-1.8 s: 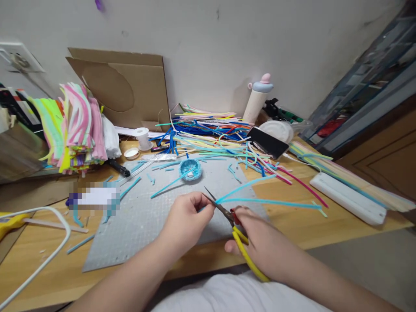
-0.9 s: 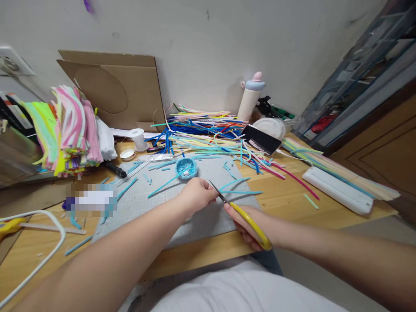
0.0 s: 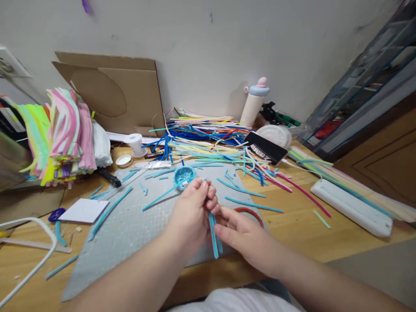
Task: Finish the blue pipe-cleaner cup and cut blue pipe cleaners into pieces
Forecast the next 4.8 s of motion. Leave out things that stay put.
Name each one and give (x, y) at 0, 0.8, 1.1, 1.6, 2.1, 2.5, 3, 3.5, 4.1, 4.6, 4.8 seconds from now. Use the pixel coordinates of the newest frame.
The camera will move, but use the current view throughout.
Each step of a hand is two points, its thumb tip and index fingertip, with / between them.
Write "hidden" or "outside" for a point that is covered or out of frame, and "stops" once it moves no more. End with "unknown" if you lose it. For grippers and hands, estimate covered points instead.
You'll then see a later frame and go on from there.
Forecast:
pair of blue pipe cleaners: (214, 234) (111, 186) (102, 203) stops
bundle of short blue pipe-cleaner pieces: (248, 199) (248, 199) (248, 199) (224, 183) (187, 207) (181, 208) (191, 191) (184, 203) (186, 194) (184, 196) (186, 198)
short blue pipe-cleaner piece: (160, 199) (160, 199) (160, 199) (179, 190) (180, 196) (171, 193) (169, 189) (178, 196) hidden hidden hidden
left hand: (211, 181)/(208, 188) (118, 184)/(116, 185) (163, 193)/(162, 185) (185, 194)/(185, 194) (185, 195)/(182, 198) (178, 190)/(174, 197) (174, 188)/(173, 188) (185, 199)/(181, 204) (186, 201)/(179, 204) (185, 206)/(183, 206) (187, 208)/(187, 212)
right hand: (214, 224)/(206, 215) (251, 205)/(250, 187) (253, 201)/(250, 190) (223, 183)/(222, 182) (178, 199)/(185, 201) (177, 210)/(184, 211) (182, 199)/(184, 203) (178, 209)/(181, 213) (185, 211)/(179, 218) (183, 211)/(187, 222) (186, 216)/(183, 222)

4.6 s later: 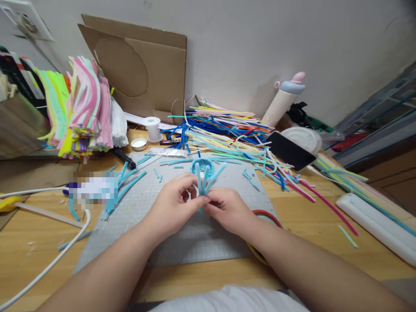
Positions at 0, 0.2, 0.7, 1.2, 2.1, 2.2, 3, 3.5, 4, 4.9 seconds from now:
bundle of short blue pipe-cleaner pieces: (203, 187) (204, 190) (204, 185) (204, 187) (203, 186) (203, 186) (200, 190) (200, 192) (199, 192) (200, 195)
left hand: (208, 198)/(205, 198) (210, 200)/(210, 205) (211, 198)/(208, 202) (208, 202)/(207, 208) (205, 200)/(207, 202) (207, 198)/(209, 199) (199, 184)/(202, 186) (201, 187)/(203, 189) (202, 188)/(208, 188) (204, 192)/(210, 196)
right hand: (202, 202)/(206, 214) (203, 208)/(200, 214) (202, 207)/(197, 214) (197, 211)/(190, 214) (197, 207)/(194, 213) (197, 207)/(193, 213) (194, 209)/(201, 220) (196, 211)/(196, 217) stops

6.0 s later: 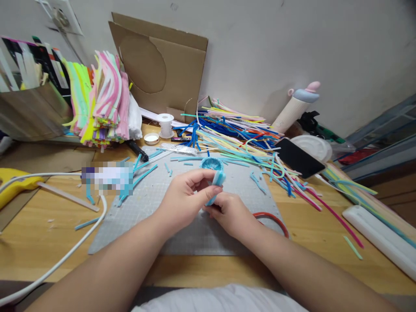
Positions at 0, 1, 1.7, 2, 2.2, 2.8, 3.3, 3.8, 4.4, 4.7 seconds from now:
scissors with red and yellow handles: (269, 224) (269, 224) (269, 224) (269, 224) (269, 224) (269, 224) (257, 229) (262, 227) (255, 229) (255, 229)
bundle of short blue pipe-cleaner pieces: (215, 187) (204, 177) (205, 183) (198, 189) (197, 193) (196, 208) (204, 211) (223, 195) (229, 205) (229, 206)
left hand: (222, 189)/(223, 181) (215, 194)/(205, 198) (215, 177)/(215, 178) (192, 158)/(206, 169) (192, 158)/(202, 168) (211, 179)/(214, 192) (224, 186)/(223, 205) (226, 196)/(225, 216) (229, 209)/(233, 224) (231, 212)/(236, 225)
right hand: (206, 207)/(204, 212) (205, 210)/(205, 216) (203, 210)/(207, 222) (196, 221)/(205, 232) (194, 225)/(203, 236) (237, 220)/(228, 219) (270, 240)/(255, 223) (248, 257)/(251, 223) (234, 260)/(253, 228) (235, 259)/(252, 231)

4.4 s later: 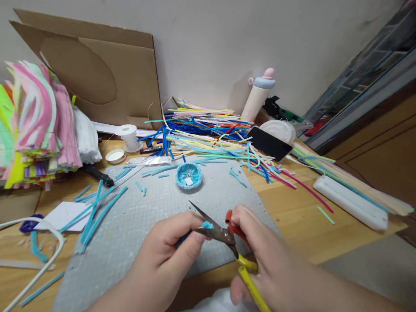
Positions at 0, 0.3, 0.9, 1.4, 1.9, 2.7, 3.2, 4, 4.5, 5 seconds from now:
scissors with red and yellow handles: (234, 246) (234, 248) (254, 249) (264, 247) (242, 212) (253, 219) stops
bundle of short blue pipe-cleaner pieces: (203, 227) (203, 227) (224, 212) (235, 205) (216, 240) (190, 218) (203, 218) (199, 214) (194, 205) (190, 197)
bunch of long blue pipe cleaners: hidden hidden hidden hidden hidden hidden (176, 167) (180, 146) (209, 57) (294, 68)
left hand: (203, 233)/(210, 250) (206, 235)/(213, 249) (231, 215)/(228, 236) (247, 207)/(241, 223) (247, 212)/(246, 243) (176, 219)/(171, 226) (175, 220)/(172, 227) (173, 219)/(172, 226) (170, 210)/(169, 216) (165, 205)/(165, 207)
right hand: (220, 287)/(234, 241) (221, 287)/(234, 245) (246, 254)/(252, 266) (254, 227)/(259, 254) (245, 221)/(235, 210) (210, 212)/(217, 220) (192, 163)/(191, 162) (189, 148)/(189, 145) (205, 73)/(207, 77) (278, 75)/(279, 75)

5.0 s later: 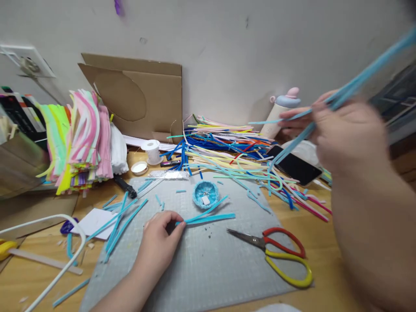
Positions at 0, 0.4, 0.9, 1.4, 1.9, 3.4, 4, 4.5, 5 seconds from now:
bunch of long blue pipe cleaners: (332, 102) (312, 152) (238, 238) (287, 182) (318, 223) stops
long blue pipe cleaner: hidden hidden (224, 252) (199, 279) outside (172, 311) outside outside outside
left hand: (183, 222)/(183, 225) (180, 221)/(179, 212) (210, 277)/(214, 287) outside/(171, 307) outside outside outside outside outside
right hand: (310, 105)/(311, 105) (298, 146)/(292, 152) (238, 233)/(240, 233) (298, 195)/(297, 191) outside/(159, 308) outside (163, 311)/outside outside outside

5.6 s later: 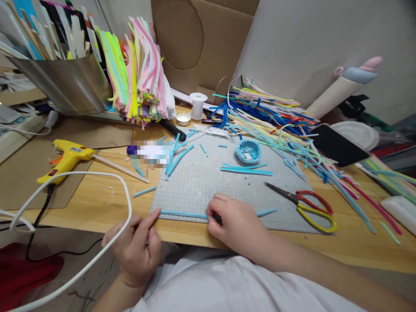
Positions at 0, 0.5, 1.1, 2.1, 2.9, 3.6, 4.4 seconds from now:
scissors with red and yellow handles: (306, 205) (306, 205) (306, 205) (297, 203) (286, 220) (281, 226) (293, 224)
long blue pipe cleaner: (208, 216) (266, 182) (332, 213) (281, 186) (299, 180) (293, 189) (277, 172)
left hand: (152, 229)/(156, 212) (267, 194)/(262, 196) (346, 216)/(335, 223) (295, 183)/(282, 188) (306, 190)/(289, 193) (284, 197)/(283, 203) (282, 202)/(276, 206)
right hand: (217, 218)/(213, 221) (269, 193)/(270, 194) (338, 215)/(333, 212) (315, 211)/(314, 209) (303, 243)/(300, 221) (286, 238)/(295, 230) (297, 223)/(310, 244)

